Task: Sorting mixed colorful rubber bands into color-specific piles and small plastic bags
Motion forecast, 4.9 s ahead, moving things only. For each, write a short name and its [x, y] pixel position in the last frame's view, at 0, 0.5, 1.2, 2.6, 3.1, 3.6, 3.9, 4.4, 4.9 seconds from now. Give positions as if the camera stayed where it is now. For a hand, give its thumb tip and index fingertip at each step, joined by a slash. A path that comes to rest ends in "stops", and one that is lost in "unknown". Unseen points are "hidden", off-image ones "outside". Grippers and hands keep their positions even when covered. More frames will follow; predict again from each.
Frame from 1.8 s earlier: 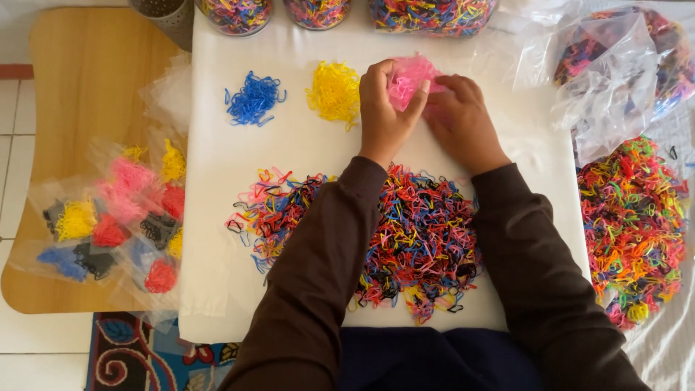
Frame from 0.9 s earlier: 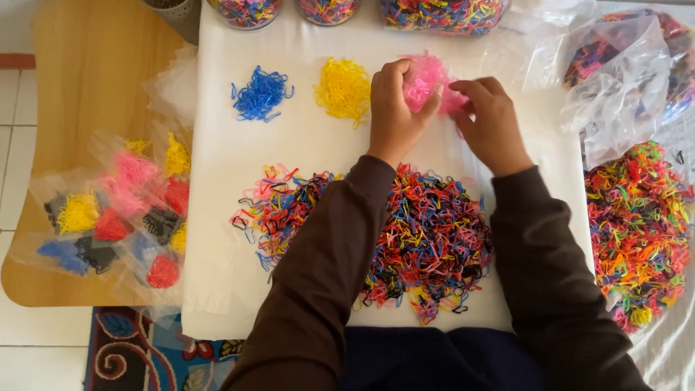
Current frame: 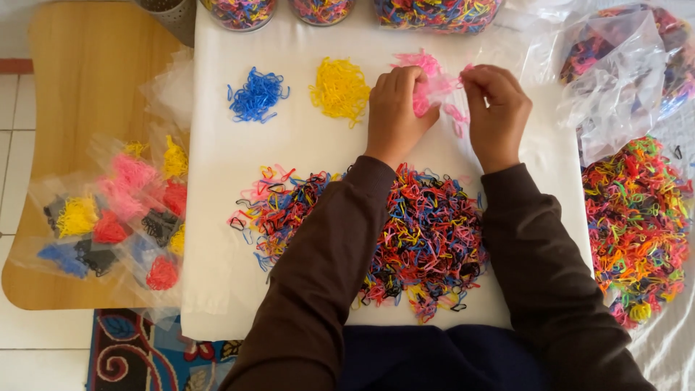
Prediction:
small clear plastic bag of pink rubber bands: [428, 93] [428, 92] [429, 97] [429, 98] [429, 94] [376, 80] [353, 83] [346, 87] [375, 87]
bunch of loose pink rubber bands: [460, 87] [450, 87] [446, 88] [442, 88] [420, 65] [420, 65] [415, 76] [413, 88] [431, 97]
left hand: [436, 105]/[423, 85] [436, 105]/[419, 84] [436, 111]/[426, 89] [434, 108]/[430, 88] [434, 106]/[426, 85] [402, 73]/[373, 59] [377, 71]/[350, 64] [369, 73]/[345, 70] [399, 77]/[370, 66]
right hand: [468, 80]/[464, 77] [454, 93]/[448, 90] [464, 96]/[453, 86] [441, 102]/[443, 97] [486, 91]/[484, 75] [412, 127]/[408, 120] [424, 98]/[424, 83] [407, 86]/[406, 84] [417, 93]/[416, 89]

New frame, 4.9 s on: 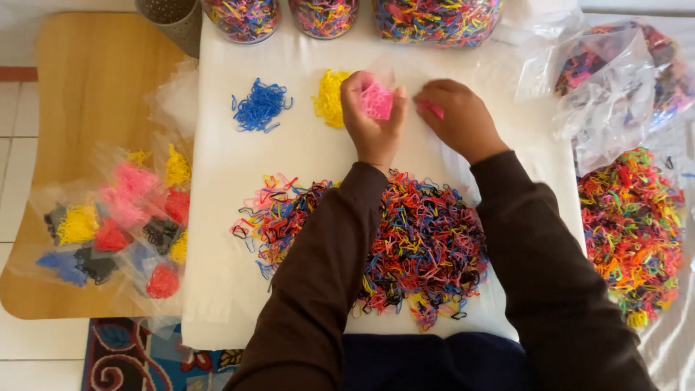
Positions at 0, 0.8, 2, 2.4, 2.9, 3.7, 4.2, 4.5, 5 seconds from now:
small clear plastic bag of pink rubber bands: [377, 99] [422, 107] [428, 113] [428, 115] [431, 115] stops
bunch of loose pink rubber bands: [431, 109] [451, 128] [460, 113] [461, 112] [453, 114] [454, 116] [458, 115] [454, 121] [453, 130]
left hand: [401, 90]/[372, 79] [435, 115]/[419, 90] [428, 121]/[421, 97] [428, 122]/[427, 100] [428, 125]/[433, 102] [431, 129]/[438, 100] [437, 131]/[444, 98] [437, 127]/[441, 95] [434, 132]/[435, 101]
right hand: [417, 104]/[416, 101] [444, 129]/[442, 121] [462, 114]/[466, 106] [463, 112]/[462, 105] [464, 117]/[464, 108] [466, 114]/[456, 113] [459, 112]/[464, 113] [456, 124]/[450, 107] [464, 113]/[451, 107]

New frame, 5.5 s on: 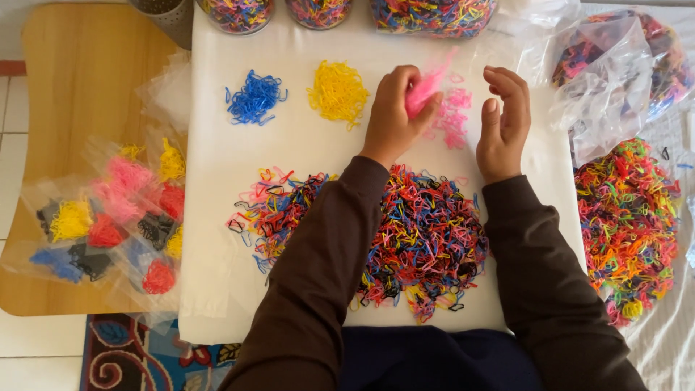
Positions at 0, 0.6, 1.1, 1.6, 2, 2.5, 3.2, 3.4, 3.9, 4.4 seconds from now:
small clear plastic bag of pink rubber bands: [426, 89] [401, 84] [410, 89] [411, 88] [411, 87] [414, 89] [432, 109] [430, 106] [433, 111] [436, 112]
bunch of loose pink rubber bands: [452, 117] [452, 117] [438, 125] [446, 119] [453, 114] [455, 129] [490, 79] [472, 91] [478, 105] [460, 107]
left hand: [439, 96]/[422, 87] [426, 84]/[392, 69] [428, 91]/[398, 58] [427, 92]/[401, 59] [426, 90]/[401, 59] [428, 97]/[413, 69] [440, 123]/[434, 88] [438, 119]/[428, 86] [433, 120]/[435, 92] [436, 126]/[440, 96]
right hand: [492, 101]/[485, 75] [475, 94]/[472, 78] [416, 136]/[424, 103] [413, 130]/[418, 90] [442, 116]/[435, 92] [443, 131]/[435, 115] [485, 77]/[490, 70] [472, 90]/[472, 85] [475, 103]/[475, 92] [466, 107]/[459, 97]

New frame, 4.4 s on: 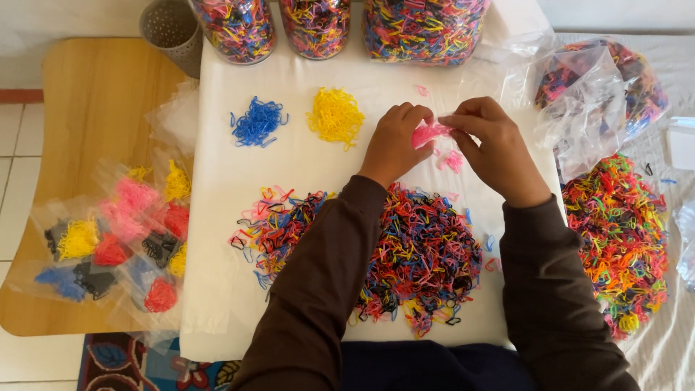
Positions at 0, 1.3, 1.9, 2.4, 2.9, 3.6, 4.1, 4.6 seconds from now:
small clear plastic bag of pink rubber bands: [428, 134] [428, 127] [419, 115] [407, 110] [407, 109] [385, 106] [375, 105] [348, 112]
bunch of loose pink rubber bands: [447, 129] [446, 160] stops
left hand: [429, 146]/[431, 119] [436, 144]/[427, 112] [429, 125]/[412, 91] [422, 119]/[403, 88] [422, 118]/[402, 88] [408, 108]/[382, 86] [399, 103]/[369, 85] [376, 101]/[348, 91]
right hand: [454, 129]/[447, 119] [451, 121]/[448, 121] [475, 110]/[475, 96] [448, 173]/[449, 165] [458, 194]/[457, 195] [437, 134]/[434, 123] [401, 139]/[400, 134] [401, 115]/[395, 104]

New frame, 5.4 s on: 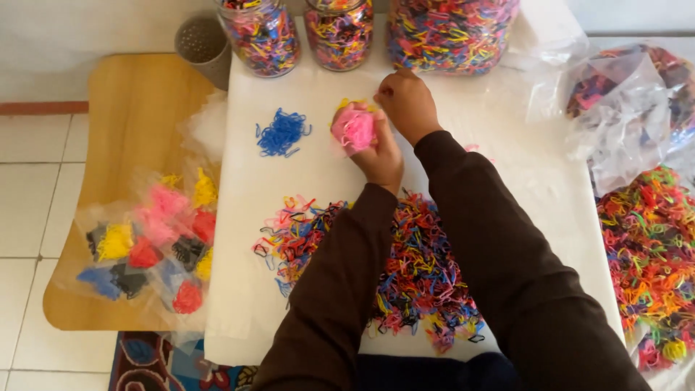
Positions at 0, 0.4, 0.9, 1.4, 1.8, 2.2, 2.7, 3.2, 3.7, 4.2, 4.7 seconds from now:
small clear plastic bag of pink rubber bands: [355, 128] [369, 121] [416, 120] [428, 124] [431, 124] [438, 131] [452, 144] [451, 146] [454, 150] [459, 154] [465, 151]
bunch of loose pink rubber bands: [472, 150] [472, 150] [474, 173] [477, 171] [478, 180] [484, 163] [495, 137] [500, 156] [495, 162] [491, 157] hidden
left hand: [377, 113]/[354, 107] [398, 110]/[370, 104] [427, 122]/[408, 97] [438, 131]/[424, 100] [439, 133]/[426, 100] [446, 143]/[438, 107] [454, 160]/[454, 124] [452, 159]/[452, 129] [452, 163]/[458, 135] [453, 166]/[465, 138] [458, 167]/[464, 136]
right hand: [382, 96]/[384, 98] [427, 120]/[427, 117] [454, 175]/[445, 159] [470, 184]/[470, 153] [471, 187]/[467, 176] [481, 187]/[474, 187] [491, 141]/[489, 133] [496, 158]/[496, 150] [498, 166]/[494, 160] [491, 161]/[486, 154] [497, 155]/[493, 148]

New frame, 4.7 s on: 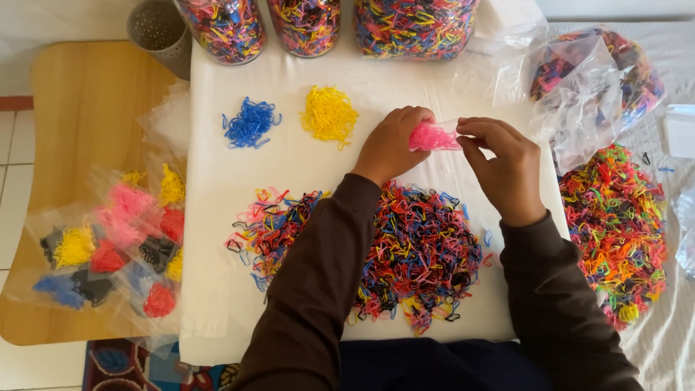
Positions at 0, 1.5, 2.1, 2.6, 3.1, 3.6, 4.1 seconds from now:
small clear plastic bag of pink rubber bands: [433, 136] [449, 125] [449, 130] [444, 134] [452, 136] [464, 109] [170, 64]
left hand: [429, 152]/[433, 121] [437, 130]/[437, 116] [435, 139]/[439, 116] [430, 130]/[437, 120] [426, 113]/[428, 101] [447, 118]/[445, 101] [138, 78]/[128, 47]
right hand: [463, 138]/[459, 130] [446, 135]/[458, 115] [431, 148]/[453, 122] [460, 130]/[455, 124] [473, 119]/[466, 120] [507, 111]/[488, 98] [486, 120]/[461, 117]

